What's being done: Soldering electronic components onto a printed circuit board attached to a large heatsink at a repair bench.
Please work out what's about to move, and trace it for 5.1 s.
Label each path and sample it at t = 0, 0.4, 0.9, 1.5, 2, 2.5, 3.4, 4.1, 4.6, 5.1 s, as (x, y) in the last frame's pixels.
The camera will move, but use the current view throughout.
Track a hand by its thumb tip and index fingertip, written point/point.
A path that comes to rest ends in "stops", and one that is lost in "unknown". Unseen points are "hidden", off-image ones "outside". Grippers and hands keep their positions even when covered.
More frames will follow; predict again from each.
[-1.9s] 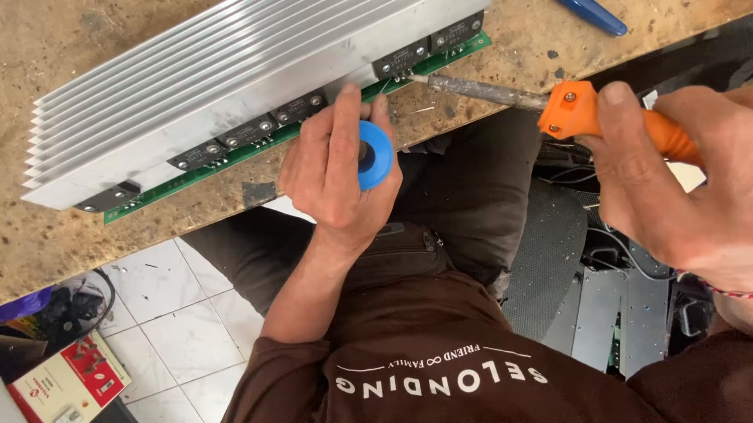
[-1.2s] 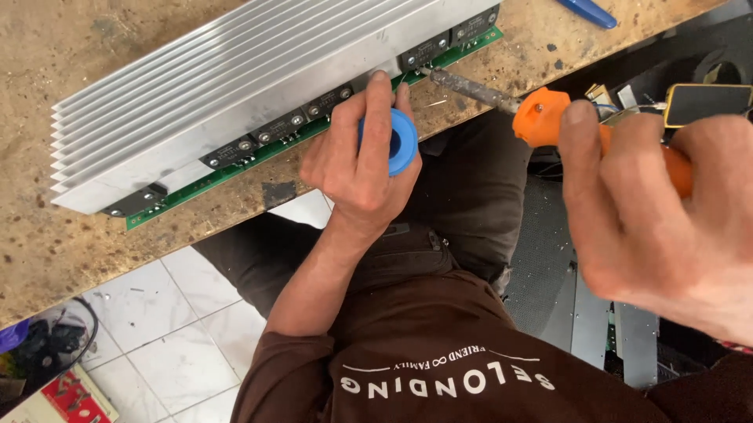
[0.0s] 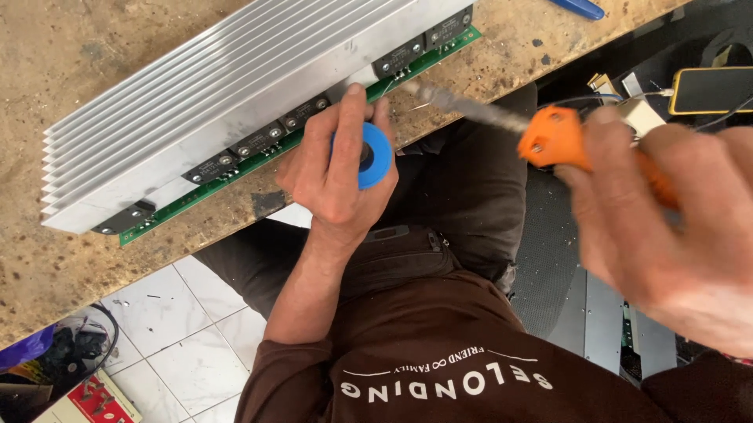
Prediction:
orange-handled soldering iron: (553, 136) (577, 116) (550, 119) (544, 122) (566, 124) (542, 121) (574, 137) (594, 119) (535, 172) (530, 141)
blue spool of solder wire: (367, 155) (359, 177) (309, 226) (95, 311) (161, 293) (185, 294) (245, 285) (232, 259) (425, 242) (455, 198)
left hand: (385, 96)/(358, 90) (377, 121)/(353, 112) (327, 174)/(309, 171) (55, 280)/(37, 285) (131, 253)/(110, 262) (158, 256)/(132, 273) (232, 240)/(229, 241) (248, 211)/(231, 212) (475, 232)/(458, 204) (499, 198)/(477, 165)
right hand: (566, 175)/(611, 107) (591, 155)/(627, 87) (560, 151)/(596, 94) (558, 140)/(586, 111) (596, 154)/(594, 142) (557, 141)/(583, 108) (595, 191)/(628, 116) (591, 151)/(588, 115) (508, 205)/(506, 182) (492, 171)/(495, 173)

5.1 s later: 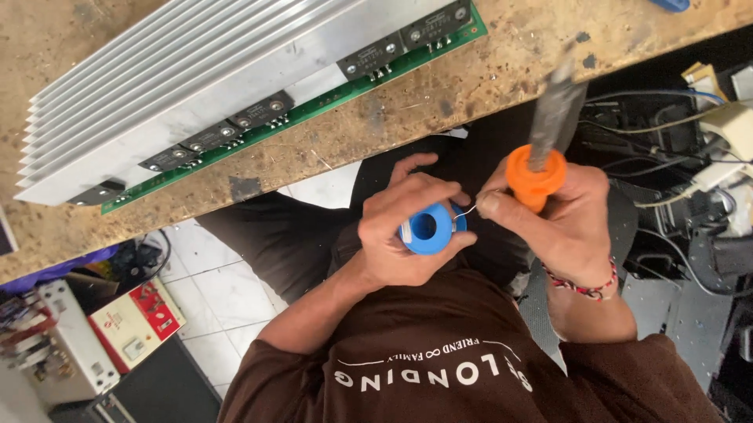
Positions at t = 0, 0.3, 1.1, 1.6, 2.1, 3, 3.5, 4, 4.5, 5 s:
orange-handled soldering iron: (537, 172) (548, 150) (587, 72) (576, 56) (569, 59) (565, 66) (566, 65) (575, 66) stops
blue spool of solder wire: (426, 227) (407, 228) (320, 190) (317, 187) (316, 188) (317, 187) (319, 186) (322, 185) (324, 179) (326, 179)
left hand: (476, 236)/(459, 194) (446, 212)/(427, 189) (343, 152)/(317, 138) (341, 150)/(310, 135) (339, 151)/(308, 137) (341, 148)/(311, 135) (340, 144)/(312, 131) (344, 146)/(316, 133) (346, 142)/(316, 128) (349, 141)/(318, 125)
right hand: (483, 198)/(487, 200) (492, 178)/(497, 188) (608, 72)/(630, 23) (615, 60)/(610, 14) (602, 44)/(611, 8) (602, 59)/(605, 14) (592, 60)/(602, 16) (605, 54)/(616, 16) (616, 58)/(610, 24) (608, 64)/(609, 28)

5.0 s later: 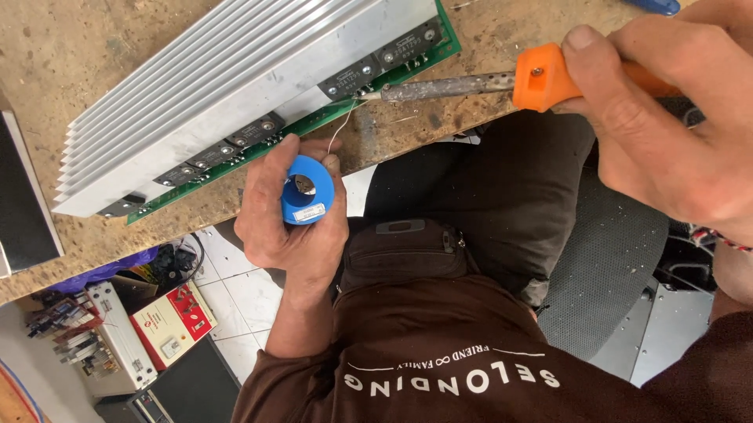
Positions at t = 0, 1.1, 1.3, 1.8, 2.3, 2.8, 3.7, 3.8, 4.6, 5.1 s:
orange-handled soldering iron: (545, 78) (541, 76) (544, 77) (540, 79) (547, 78) (548, 78) (548, 77) (549, 78) (559, 76) (585, 65)
right hand: (584, 71)/(575, 36) (585, 58)/(575, 32) (586, 63)/(576, 32) (576, 63)/(575, 34) (580, 68)/(580, 36) (581, 66)/(579, 36) (586, 68)/(587, 27) (587, 71)/(588, 28) (598, 79)/(589, 44) (616, 77)/(627, 8)

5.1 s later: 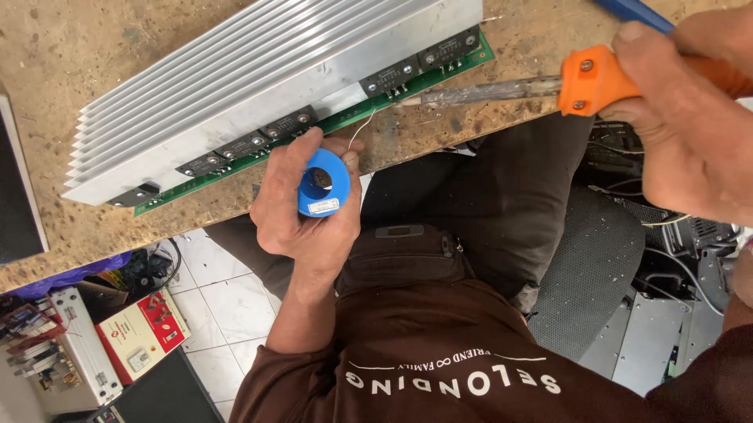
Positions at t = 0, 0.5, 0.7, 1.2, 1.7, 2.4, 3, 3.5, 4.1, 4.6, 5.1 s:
orange-handled soldering iron: (592, 80) (608, 75) (616, 72) (599, 121) (617, 150) (612, 129) (605, 139) (579, 162) (563, 168) (560, 167) (567, 169)
blue spool of solder wire: (321, 183) (313, 180) (314, 185) (323, 184) (392, 162) (398, 146) (404, 141) (408, 136) (410, 127) stops
left hand: (350, 152)/(318, 137) (343, 148)/(310, 135) (345, 150)/(314, 140) (355, 151)/(327, 144) (407, 124)/(373, 116) (400, 112)/(378, 95) (408, 106)/(382, 85) (409, 102)/(386, 79) (406, 100)/(388, 73) stops

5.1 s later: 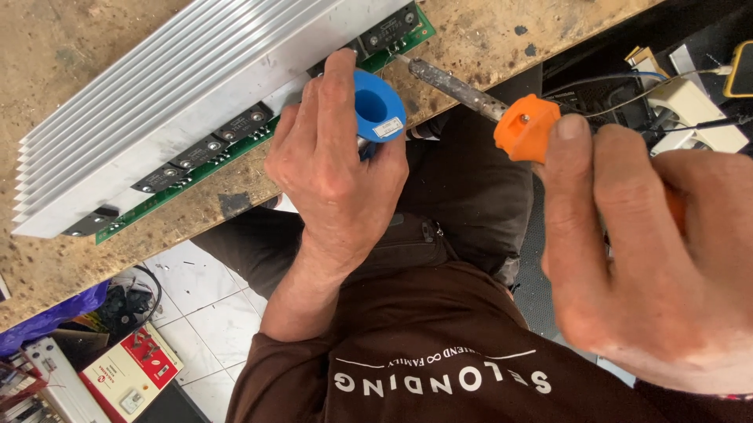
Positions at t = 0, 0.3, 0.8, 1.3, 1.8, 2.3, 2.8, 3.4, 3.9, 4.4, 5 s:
orange-handled soldering iron: (527, 129) (596, 108) (565, 98) (554, 96) (552, 94) (582, 102) (560, 100) (607, 123) (620, 71) (595, 67) (590, 53)
blue spool of solder wire: (374, 108) (366, 114) (375, 103) (376, 104) (370, 111) (371, 122) (457, 202) (431, 216) (354, 188) (353, 150) (350, 141)
left hand: (360, 87)/(344, 56) (363, 85)/(338, 63) (367, 76)/(347, 53) (368, 76)/(352, 52) (366, 78)/(348, 58) (380, 90)/(354, 69) (496, 195)/(470, 157) (479, 212)/(453, 165) (387, 164)/(382, 159) (381, 125)/(374, 114) (378, 117)/(368, 103)
right hand: (560, 189)/(578, 129) (610, 143)/(661, 86) (579, 130)/(615, 77) (570, 122)/(604, 78) (576, 121)/(612, 82) (598, 134)/(632, 76) (507, 156)/(489, 147) (496, 167)/(515, 162) (624, 96)/(653, 28) (620, 103)/(632, 22) (608, 92)/(625, 9)

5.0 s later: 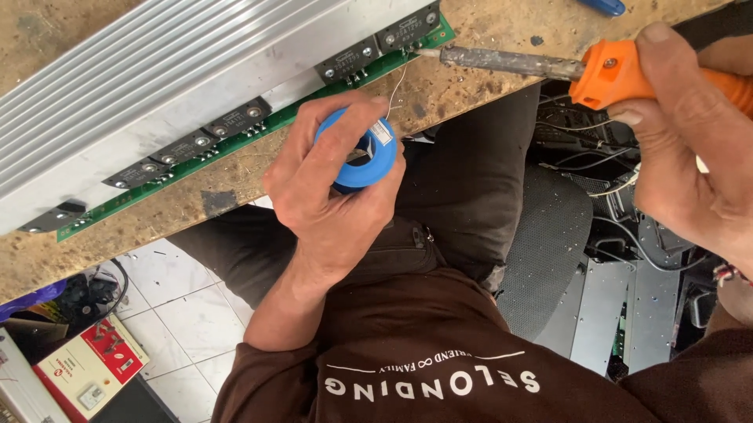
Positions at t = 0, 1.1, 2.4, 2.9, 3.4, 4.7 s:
orange-handled soldering iron: (609, 74) (647, 85) (613, 73) (613, 71) (630, 87) (457, 193)
blue spool of solder wire: (356, 148) (333, 182) (371, 132) (374, 135) (320, 222) (306, 282)
left hand: (387, 124)/(381, 111) (369, 150)/(363, 142) (397, 108)/(400, 94) (399, 112)/(403, 98) (352, 200)/(342, 193) (330, 266)/(308, 252)
right hand: (623, 115)/(650, 32) (658, 128)/(691, 44) (629, 93)/(661, 27) (640, 84)/(667, 23) (695, 247)/(644, 124) (416, 225)/(420, 215)

